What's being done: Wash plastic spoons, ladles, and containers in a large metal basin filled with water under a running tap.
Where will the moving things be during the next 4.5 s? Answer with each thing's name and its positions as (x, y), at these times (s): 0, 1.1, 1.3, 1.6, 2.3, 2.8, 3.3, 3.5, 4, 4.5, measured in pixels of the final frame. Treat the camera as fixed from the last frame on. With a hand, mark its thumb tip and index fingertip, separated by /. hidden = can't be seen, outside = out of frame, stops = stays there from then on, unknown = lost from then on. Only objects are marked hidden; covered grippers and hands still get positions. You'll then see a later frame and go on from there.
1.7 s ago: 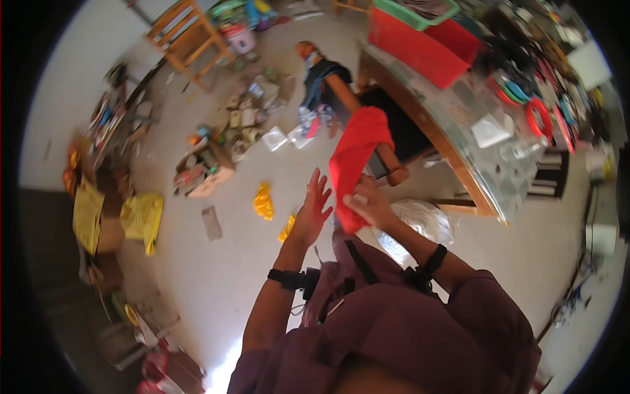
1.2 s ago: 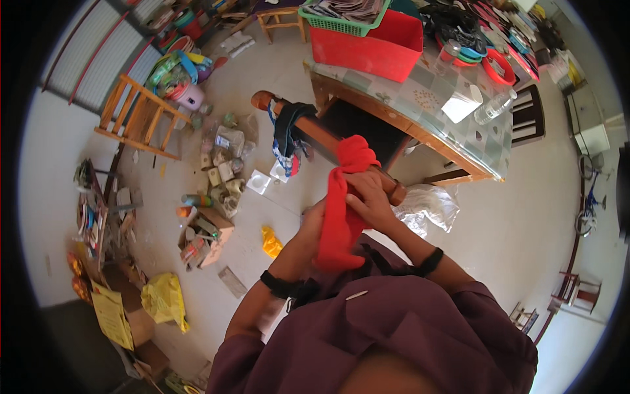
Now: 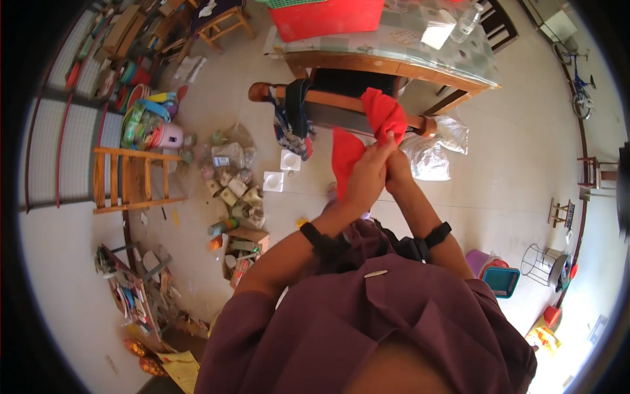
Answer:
red cloth: (376, 126) (347, 122) (346, 122) (344, 123) (336, 113) stops
small camouflage shoulder bag: (293, 136) (293, 136) (293, 136) (293, 136) (288, 135) (269, 144) (268, 151) (265, 154) (273, 156) (267, 139)
left hand: (378, 155)/(375, 139) (353, 148)/(354, 162) (347, 161)/(346, 163) (345, 181)/(347, 180) (281, 127)/(276, 131) (259, 151)/(256, 154) (246, 150)/(244, 155) (243, 149)/(241, 154) (250, 147)/(248, 148) (251, 147)/(248, 151)
right hand: (387, 135)/(371, 142) (353, 131)/(333, 138) (349, 132)/(339, 142) (326, 139)/(331, 142) (341, 188)/(350, 187) (252, 159)/(251, 155) (267, 161)/(265, 158) (269, 156)/(270, 153) (276, 154)/(278, 151) (262, 148)/(264, 143)

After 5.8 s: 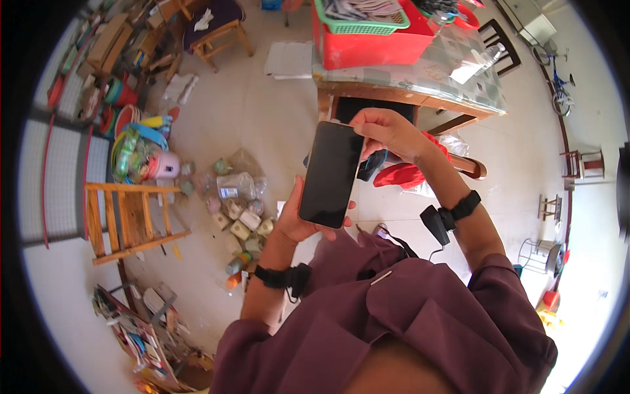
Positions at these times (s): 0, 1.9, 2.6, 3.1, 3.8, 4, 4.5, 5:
smartphone: (331, 174) (440, 148) (441, 155) (442, 161) (505, 176) (515, 160) (456, 73) (427, 68)
left hand: (296, 174)/(345, 182) (403, 142)/(453, 156) (402, 149)/(447, 160) (409, 154)/(455, 172) (482, 166)/(507, 185) (497, 151)/(521, 173) (448, 60)/(458, 83) (417, 59)/(425, 73)
right hand: (359, 127)/(354, 133) (474, 146)/(426, 127) (482, 154)/(421, 130) (482, 161)/(427, 133) (526, 183)/(509, 165) (535, 190)/(521, 170) (531, 223)/(526, 212) (536, 215)/(530, 204)

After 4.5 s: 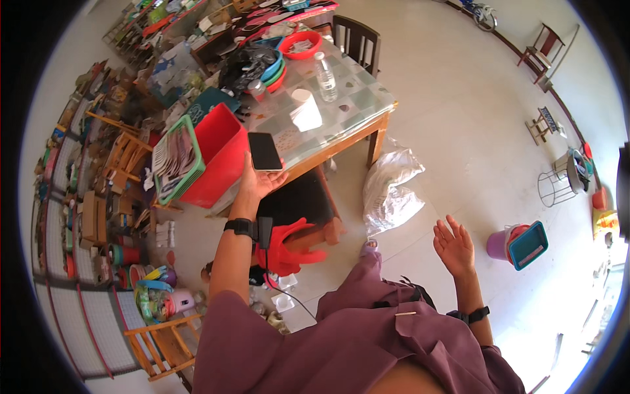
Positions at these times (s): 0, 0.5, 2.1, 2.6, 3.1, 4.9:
smartphone: (264, 152) (278, 143) hidden hidden hidden hidden
left hand: (246, 152)/(275, 156) (262, 145)/(280, 147) unknown
right hand: (463, 227)/(449, 218) (470, 208)/(457, 199) unknown

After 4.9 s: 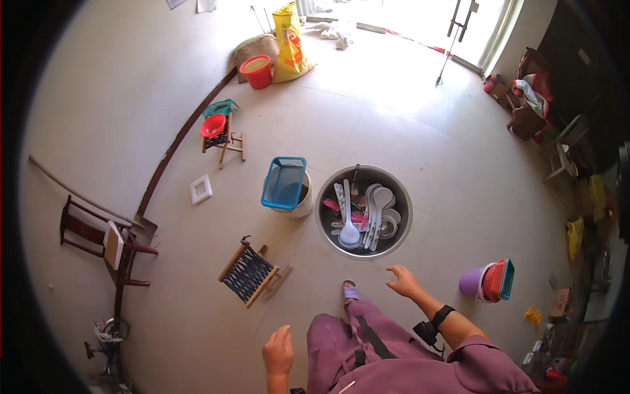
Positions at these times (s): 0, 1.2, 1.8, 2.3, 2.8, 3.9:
stack of white plastic rice paddles: (377, 207) (366, 188) (365, 181) (359, 169) (368, 157) (368, 157)
left hand: (288, 338)/(291, 330) (328, 241)/(330, 233) (330, 207)/(327, 189) (328, 198)/(328, 179) (328, 195)/(329, 182) (338, 193)/(347, 181)
right hand: (388, 282)/(389, 269) (360, 214)/(366, 204) (358, 218)/(367, 206) (352, 218)/(361, 211) (352, 208)/(368, 202) (354, 200)/(369, 196)

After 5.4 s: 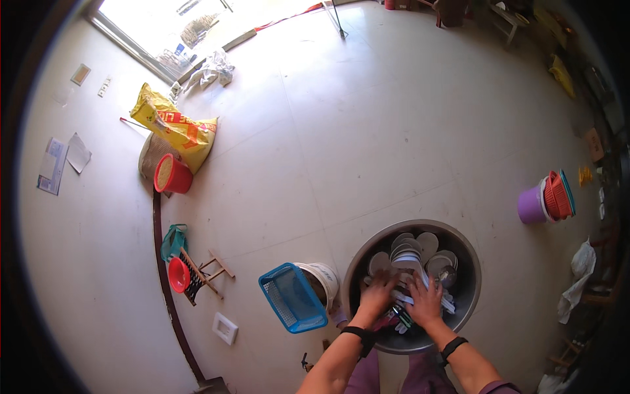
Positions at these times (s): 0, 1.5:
bunch of long white plastic ladles: (411, 294) (395, 295)
left hand: (393, 303)/(400, 276) (396, 322)/(399, 304)
right hand: (403, 306)/(407, 283) (404, 266)/(421, 236)

